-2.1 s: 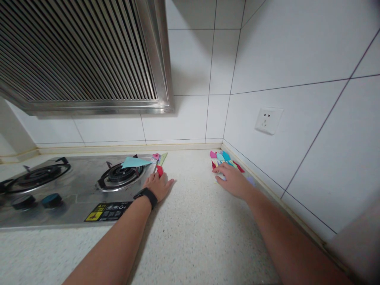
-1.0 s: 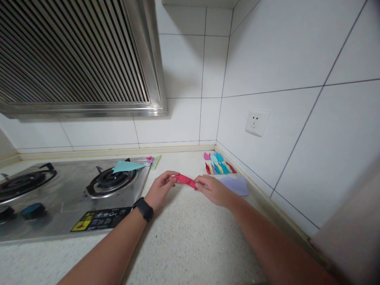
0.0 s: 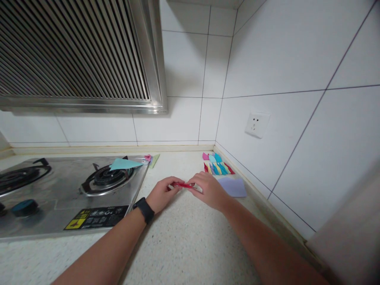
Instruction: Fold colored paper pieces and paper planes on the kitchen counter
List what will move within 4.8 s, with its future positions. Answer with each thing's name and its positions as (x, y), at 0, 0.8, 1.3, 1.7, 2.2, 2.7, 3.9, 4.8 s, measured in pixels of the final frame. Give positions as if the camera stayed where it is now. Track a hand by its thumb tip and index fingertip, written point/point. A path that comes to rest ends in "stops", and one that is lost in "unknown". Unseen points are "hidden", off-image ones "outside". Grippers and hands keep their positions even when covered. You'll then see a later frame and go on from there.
red folded paper boat: (185, 185) (185, 189) (185, 185) (186, 185) (183, 184) (191, 170) (200, 168) (202, 166)
left hand: (182, 187)/(184, 184) (181, 188)/(185, 184) (180, 183)/(182, 180) (179, 183)/(183, 181) (175, 180)/(178, 179) (171, 178)/(172, 167) (181, 192)/(185, 193) (180, 194)/(184, 197)
right hand: (189, 190)/(188, 186) (190, 192)/(187, 186) (191, 190)/(189, 184) (193, 190)/(191, 183) (196, 187)/(195, 187) (194, 193)/(192, 179) (195, 182)/(203, 175) (186, 198)/(184, 197)

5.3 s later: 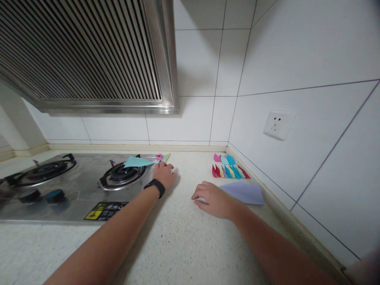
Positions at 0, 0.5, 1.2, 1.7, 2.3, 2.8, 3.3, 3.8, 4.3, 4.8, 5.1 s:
light green paper plane: (166, 158) (171, 159) (178, 157) (196, 168) (199, 177) (200, 183) (197, 175) (192, 176) (190, 179) (192, 177) (194, 175)
left hand: (174, 173)/(173, 169) (171, 171)/(169, 170) (173, 170)/(175, 163) (182, 178)/(183, 173) (186, 184)/(184, 180) (189, 191)/(187, 184) (188, 189)/(187, 175) (192, 192)/(194, 183) (189, 189)/(188, 191) (191, 191)/(194, 183) (191, 196)/(198, 183)
right hand: (196, 202)/(193, 202) (196, 202)/(193, 202) (201, 195)/(197, 195) (203, 180)/(200, 176) (206, 178)/(207, 173) (205, 180)/(203, 175) (206, 183)/(199, 176) (200, 195)/(194, 177) (201, 194)/(192, 178) (201, 194)/(195, 177) (197, 193)/(195, 178)

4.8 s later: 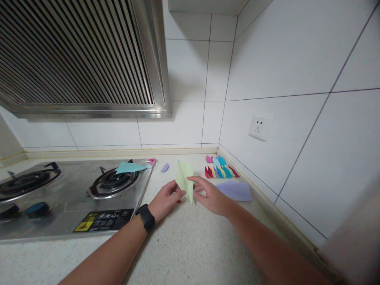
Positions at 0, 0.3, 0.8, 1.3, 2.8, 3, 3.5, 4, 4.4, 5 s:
light green paper plane: (186, 179) (189, 177) (186, 175) (188, 180) (186, 187) (186, 189) (187, 189) (187, 190) (188, 194) (188, 187)
left hand: (186, 192)/(188, 185) (186, 197)/(192, 184) (180, 185)/(177, 171) (180, 184)/(177, 175) (180, 185)/(183, 183) (181, 186)/(184, 184) (181, 188)/(184, 185) (181, 190)/(185, 185) (184, 197)/(191, 187) (184, 193)/(182, 177)
right hand: (195, 195)/(189, 179) (191, 194)/(189, 180) (198, 181)/(195, 178) (201, 179)/(198, 178) (201, 183)/(199, 182) (200, 185)/(199, 185) (201, 184)/(200, 183) (199, 189)/(198, 188) (199, 191)/(197, 190) (201, 182)/(198, 184)

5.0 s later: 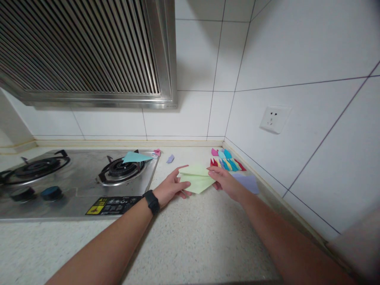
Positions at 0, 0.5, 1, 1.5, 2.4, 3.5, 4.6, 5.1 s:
light green paper plane: (196, 178) (190, 173) (194, 183) (196, 173) (197, 173) (236, 169) (233, 182) (233, 184)
left hand: (192, 184)/(189, 168) (184, 172)/(182, 163) (186, 175)/(189, 167) (189, 173)/(193, 175) (192, 177)/(189, 168) (199, 190)/(200, 184) (199, 194)/(202, 194) (199, 195)/(202, 194)
right hand: (208, 173)/(205, 175) (208, 178)/(206, 174) (200, 181)/(197, 178) (206, 174)/(204, 175) (209, 174)/(210, 159) (247, 162)/(244, 160) (240, 177)/(234, 174) (239, 180)/(236, 180)

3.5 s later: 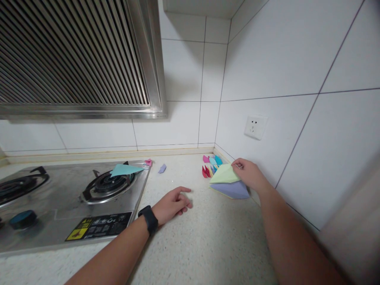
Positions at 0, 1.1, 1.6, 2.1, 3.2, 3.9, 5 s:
light green paper plane: (224, 175) (223, 188) (223, 190) (222, 190) (234, 187) stops
small lavender paper boat: (162, 169) (162, 169) (162, 169) (162, 169) (162, 169) (165, 167) (186, 190)
left hand: (191, 200)/(192, 193) (191, 204)/(194, 203) (191, 204)/(194, 204) (191, 206)/(194, 205) (162, 184)/(164, 180) (168, 175)/(167, 170) (182, 193)/(186, 187)
right hand: (235, 167)/(232, 166) (229, 182)/(224, 180) (229, 186)/(227, 186) (230, 187)/(226, 187) (208, 185)/(203, 186) (195, 200)/(190, 203) (196, 191)/(192, 190)

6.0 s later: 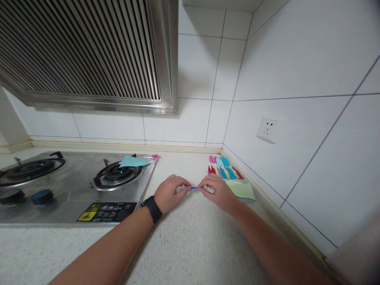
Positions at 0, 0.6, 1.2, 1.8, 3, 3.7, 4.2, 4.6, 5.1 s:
left hand: (190, 188)/(191, 188) (191, 190)/(192, 189) (190, 191)/(193, 191) (191, 191)/(193, 192) (187, 189)/(187, 187) (187, 187)/(188, 186) (186, 185)/(188, 180) (184, 180)/(185, 179) (187, 184)/(187, 181)

